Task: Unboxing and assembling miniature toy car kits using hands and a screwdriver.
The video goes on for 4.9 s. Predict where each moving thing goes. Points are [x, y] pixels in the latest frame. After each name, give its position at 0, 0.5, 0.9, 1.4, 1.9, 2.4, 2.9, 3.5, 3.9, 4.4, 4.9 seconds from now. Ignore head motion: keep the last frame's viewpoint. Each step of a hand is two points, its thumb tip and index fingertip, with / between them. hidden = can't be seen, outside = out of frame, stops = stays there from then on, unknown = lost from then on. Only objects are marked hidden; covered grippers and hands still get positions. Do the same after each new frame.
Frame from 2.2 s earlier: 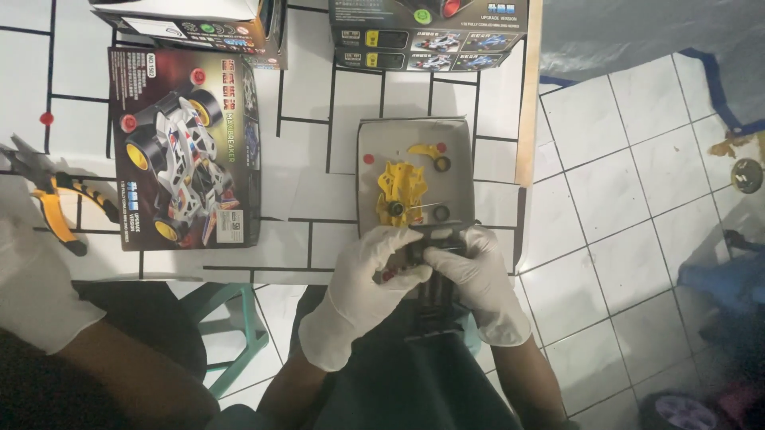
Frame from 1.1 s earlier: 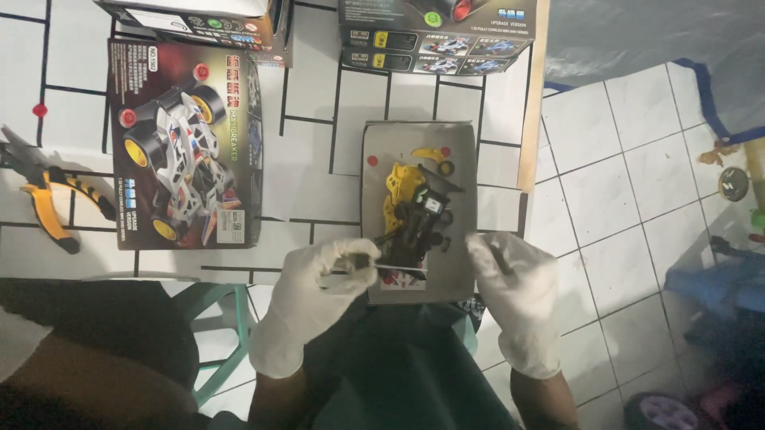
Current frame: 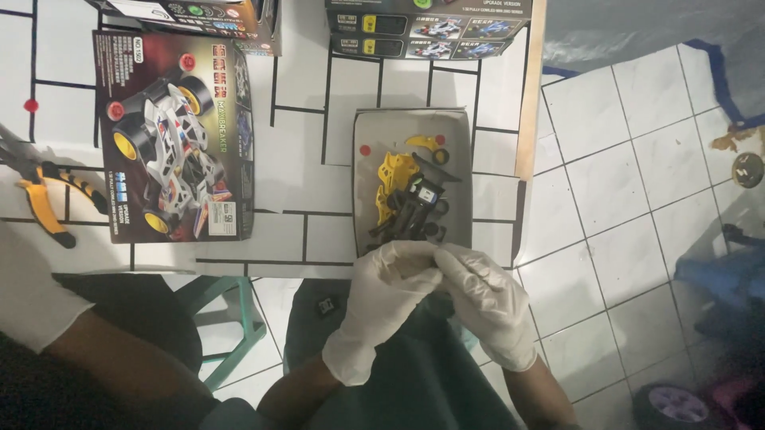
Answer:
black toy car chassis: [415, 209] [415, 209] [415, 209] [415, 209] [415, 209] [415, 209] [415, 209] [415, 209] [415, 209] [428, 228] [436, 214]
left hand: [445, 273]/[437, 252] [450, 274]/[443, 256] [420, 265]/[415, 225] [388, 211]/[389, 194] [406, 249]/[406, 232] [430, 266]/[424, 255] [433, 276]/[426, 268] [392, 256]/[377, 235] [412, 205]/[395, 194] [417, 217]/[408, 197] [397, 223]/[371, 190]
right hand: [442, 274]/[431, 262] [453, 281]/[452, 273] [450, 265]/[437, 261] [416, 213]/[402, 187] [414, 243]/[402, 222] [426, 268]/[429, 260] [433, 275]/[431, 277] [448, 254]/[437, 256] [433, 262]/[421, 265] [407, 230]/[429, 194] [427, 214]/[431, 209]

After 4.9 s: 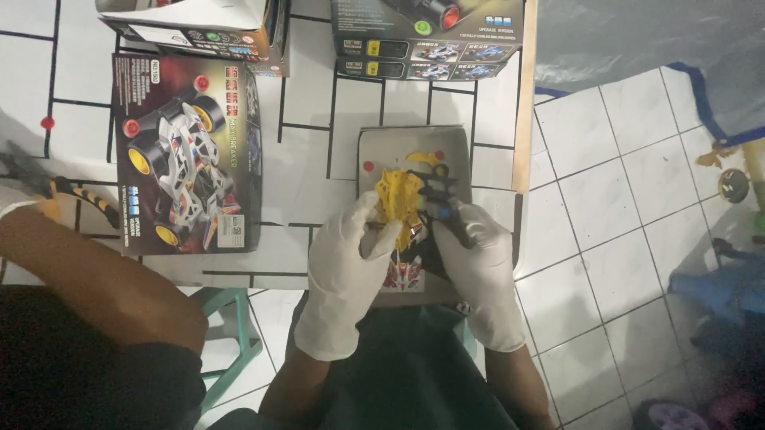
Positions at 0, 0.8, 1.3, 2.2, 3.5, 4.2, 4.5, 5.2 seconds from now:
black toy car chassis: [440, 217] [408, 221] [409, 248] [398, 231] [397, 243] [395, 235] [400, 237] [417, 214]
left hand: [400, 228]/[376, 197] [413, 229]/[398, 218] [412, 258]/[398, 242] [385, 228]/[381, 213] [392, 238]/[388, 223] [389, 227]/[388, 213] [397, 226]/[394, 215] [434, 212]/[421, 198]
right hand: [429, 220]/[432, 216] [448, 228]/[449, 219] [422, 245]/[404, 228] [452, 236]/[443, 227] [405, 235]/[404, 227] [412, 253]/[392, 230] [419, 253]/[394, 225] [476, 232]/[457, 224]

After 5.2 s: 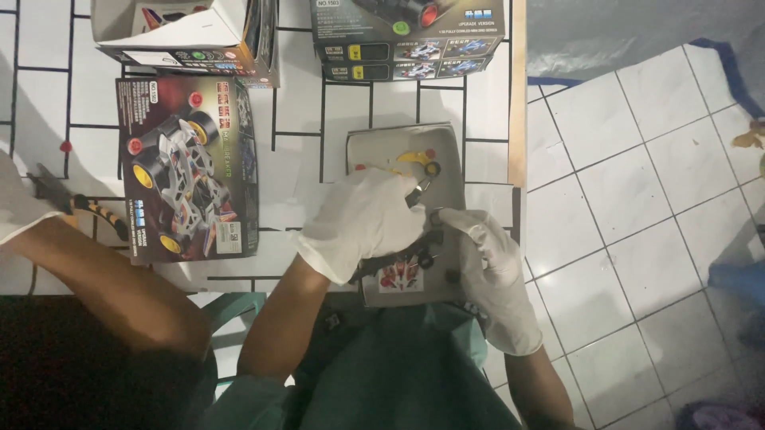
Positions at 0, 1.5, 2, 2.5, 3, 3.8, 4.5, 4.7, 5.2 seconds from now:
black toy car chassis: [406, 209] [391, 226] [382, 214] [406, 228] [398, 205] [383, 205] stops
yellow and black pliers: [74, 205] [74, 205] [74, 205] [74, 205] [74, 205] [64, 163] [47, 91] [419, 217] [577, 264]
left hand: [422, 206]/[412, 193] [400, 244]/[384, 214] [382, 226]/[373, 213] [403, 204]/[391, 181] [392, 202]/[368, 202] [151, 133]/[111, 154] [139, 121]/[116, 96] [426, 246]/[402, 255] [412, 265]/[427, 256]
right hand: [464, 225]/[444, 217] [405, 233]/[405, 230] [407, 250]/[408, 251] [443, 232]/[440, 225] [420, 233]/[439, 236] [428, 245]/[428, 230] [435, 243]/[448, 217] [422, 286]/[481, 211] [535, 284]/[562, 250]

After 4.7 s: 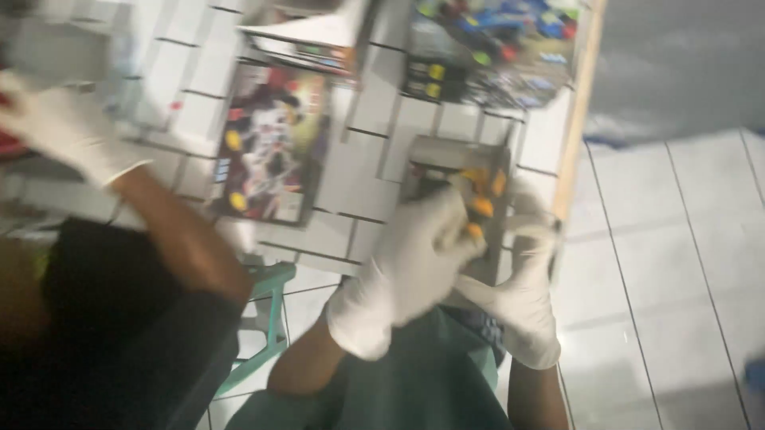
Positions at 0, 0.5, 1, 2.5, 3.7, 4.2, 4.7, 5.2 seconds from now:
yellow and black pliers: [480, 191] [604, 289] [543, 312] [472, 312] [447, 326] [443, 329] [446, 325] [459, 339]
black wheel on metal axle: hidden hidden hidden [439, 238] [456, 253] stops
left hand: [470, 234]/[449, 236] [446, 260]/[462, 256] [470, 257]/[456, 245] [445, 244]/[433, 251] [445, 273]/[448, 250] [445, 275]/[447, 251] [449, 275]/[451, 255] [458, 261]/[456, 227]
right hand: [457, 275]/[524, 215] [558, 305]/[590, 276] [531, 342]/[512, 318] [478, 320]/[465, 308] [434, 345]/[426, 333] [432, 348]/[427, 328] [433, 347]/[425, 335] [443, 365]/[461, 346]

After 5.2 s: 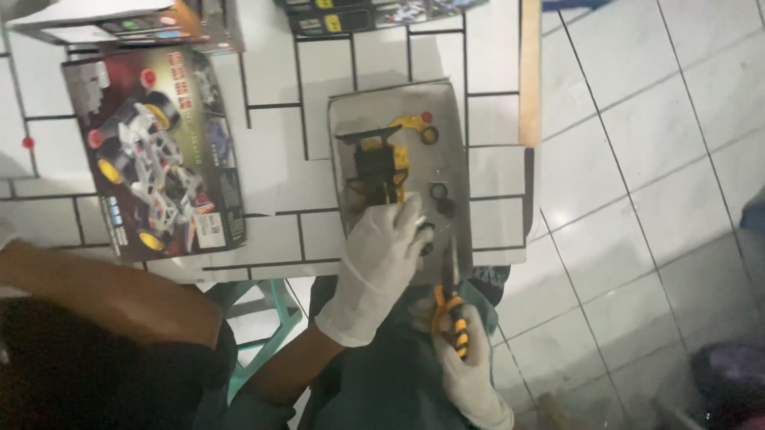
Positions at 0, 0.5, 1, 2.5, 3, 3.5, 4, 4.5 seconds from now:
open cardboard parts tray: [400, 182] [400, 182] [400, 182] [409, 185] [402, 187] [400, 182] [401, 176] [405, 166]
yellow and black pliers: [452, 305] [436, 228] [63, 106] [55, 167] stops
left hand: [427, 237]/[416, 200] [408, 253]/[420, 226] outside [414, 284]/[342, 228] [415, 287]/[341, 238] [411, 280]/[344, 226] [405, 268]/[352, 221] [387, 264]/[375, 251]
right hand: [439, 338]/[455, 312] [490, 283]/[483, 278] [518, 316]/[507, 302] [468, 209]/[469, 205] [463, 200]/[469, 200] [461, 201]/[464, 191] [444, 205]/[446, 162] [437, 151]/[447, 164]

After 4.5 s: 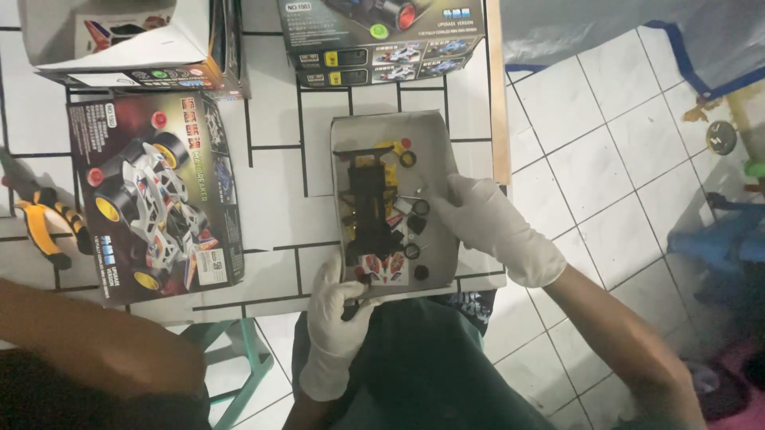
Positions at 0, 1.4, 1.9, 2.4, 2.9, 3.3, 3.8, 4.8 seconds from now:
open cardboard parts tray: [396, 204] [398, 208] [409, 201] [404, 186] [371, 263] [380, 253] [346, 202] hidden
box lid with white race car picture: hidden hidden [478, 110] [491, 163] [415, 133] [427, 136] [404, 195] [391, 209]
left hand: [379, 297]/[367, 285] [330, 116]/[354, 109] [319, 118]/[346, 98] [313, 205]/[308, 164] [284, 280]/[277, 251] [301, 262]/[293, 239] [340, 234]/[340, 207] [386, 278]/[339, 214]
right hand: [429, 191]/[437, 202] [442, 132]/[451, 151] [457, 101]/[471, 130] [460, 79]/[468, 92] [451, 135]/[413, 119] [523, 145]/[526, 107] [456, 289]/[453, 275] [447, 221]/[440, 194]

